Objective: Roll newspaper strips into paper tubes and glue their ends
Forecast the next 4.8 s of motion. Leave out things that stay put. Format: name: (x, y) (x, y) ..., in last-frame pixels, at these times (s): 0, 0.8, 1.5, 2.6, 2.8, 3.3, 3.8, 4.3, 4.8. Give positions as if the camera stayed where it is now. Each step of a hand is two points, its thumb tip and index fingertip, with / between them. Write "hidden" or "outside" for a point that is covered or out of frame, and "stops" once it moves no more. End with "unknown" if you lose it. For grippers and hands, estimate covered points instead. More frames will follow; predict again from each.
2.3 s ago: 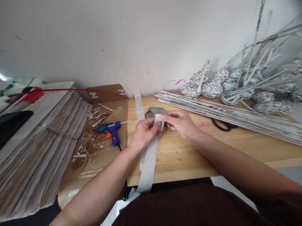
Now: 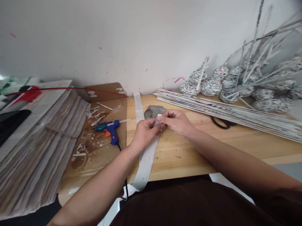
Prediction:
grey cloth: (152, 111) (152, 111) (152, 111) (152, 111) (152, 111) (163, 115) (163, 117) (169, 130) (169, 130)
left hand: (166, 124)/(164, 128) (167, 124)/(165, 126) (166, 123)/(165, 125) (164, 123)/(165, 125) (165, 124)/(165, 125) (159, 116)/(160, 119) (157, 114)/(158, 118) (160, 116)/(160, 122) (162, 119)/(163, 124)
right hand: (157, 118)/(161, 120) (159, 118)/(162, 123) (160, 115)/(162, 121) (161, 115)/(162, 121) (160, 115)/(162, 119) (164, 111)/(162, 112) (162, 112)/(168, 117) (162, 113)/(159, 115) (161, 113)/(166, 122)

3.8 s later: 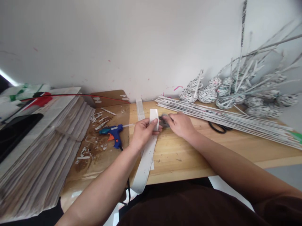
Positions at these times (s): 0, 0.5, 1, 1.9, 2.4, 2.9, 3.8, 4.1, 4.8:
grey cloth: (164, 122) (170, 134) stops
left hand: (159, 119)/(160, 123) (161, 121)/(161, 127) (164, 123)/(164, 128) (164, 125)/(165, 128) (164, 127)/(165, 130) (163, 126)/(164, 128) (164, 129)/(165, 131) unknown
right hand: (163, 117)/(168, 122) (163, 118)/(160, 120) (162, 118)/(167, 126) (161, 119)/(163, 123) (161, 120)/(164, 123) (161, 119)/(164, 125) (160, 119)/(164, 123) (160, 119)/(166, 123) (160, 121)/(162, 125)

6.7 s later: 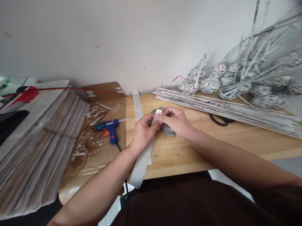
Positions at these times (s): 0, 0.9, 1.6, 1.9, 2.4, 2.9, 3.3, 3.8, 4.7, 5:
newspaper strip rolled into a tube: (145, 152) (148, 151) (150, 150) (149, 150) (149, 150) (150, 150) (150, 149) stops
left hand: (164, 121)/(161, 122) (165, 120)/(164, 124) (166, 121)/(166, 126) (169, 125)/(168, 127) (167, 123)/(169, 125) (167, 124)/(170, 126) (168, 124)/(170, 127) (169, 127)/(169, 130) (170, 128)/(169, 130) (171, 130)/(170, 131)
right hand: (155, 116)/(163, 118) (157, 116)/(158, 118) (156, 117)/(157, 118) (156, 116)/(162, 119) (158, 112)/(157, 118) (157, 116)/(160, 120) (156, 116)/(160, 119) (158, 112)/(163, 116) (158, 113)/(164, 116) (163, 106)/(167, 110)

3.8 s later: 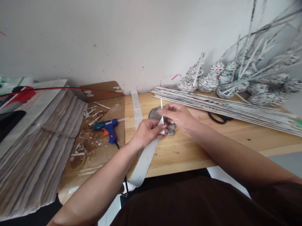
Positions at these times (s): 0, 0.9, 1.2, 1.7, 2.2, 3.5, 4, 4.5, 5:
right hand: (157, 111)/(162, 114) (157, 111)/(163, 115) (162, 104)/(166, 108) (162, 107)/(159, 111) (166, 101)/(164, 104) (157, 113)/(161, 116) (157, 114)/(160, 117) (156, 115)/(159, 118) (159, 111)/(164, 114)

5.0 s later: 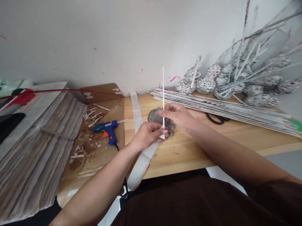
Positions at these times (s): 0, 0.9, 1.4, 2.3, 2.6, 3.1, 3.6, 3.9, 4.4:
newspaper strip rolled into a tube: (153, 146) (153, 145) (154, 145) (158, 134) (158, 133) (158, 133) (158, 132) (159, 131) (159, 129)
grey cloth: (165, 124) (165, 124) (165, 124) (161, 115) (160, 113) (163, 119) stops
left hand: (170, 130)/(170, 131) (170, 130)/(169, 133) (169, 130)/(171, 133) (165, 124)/(167, 125) (165, 123)/(166, 125) (165, 124)/(166, 126) (166, 125)/(166, 131) (166, 124)/(166, 128) (165, 125)/(166, 126)
right hand: (158, 113)/(163, 116) (157, 114)/(161, 118) (158, 113)/(157, 117) (158, 106)/(165, 116) (162, 108)/(160, 110) (155, 97)/(151, 102) (153, 102)/(156, 105) (151, 109)/(154, 110) (152, 106)/(154, 107)

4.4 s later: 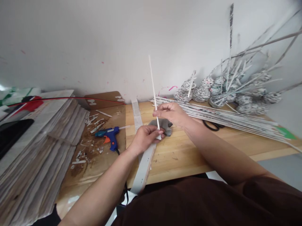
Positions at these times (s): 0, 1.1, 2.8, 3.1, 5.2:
newspaper strip rolled into a tube: (159, 136) (159, 135) (158, 127) (159, 127) (161, 123)
grey cloth: (163, 126) (163, 126) (160, 121) (164, 125) (164, 125)
right hand: (153, 114)/(155, 115) (153, 115)/(153, 116) (155, 110)/(159, 118) (154, 118)/(157, 121) (157, 110)/(156, 113)

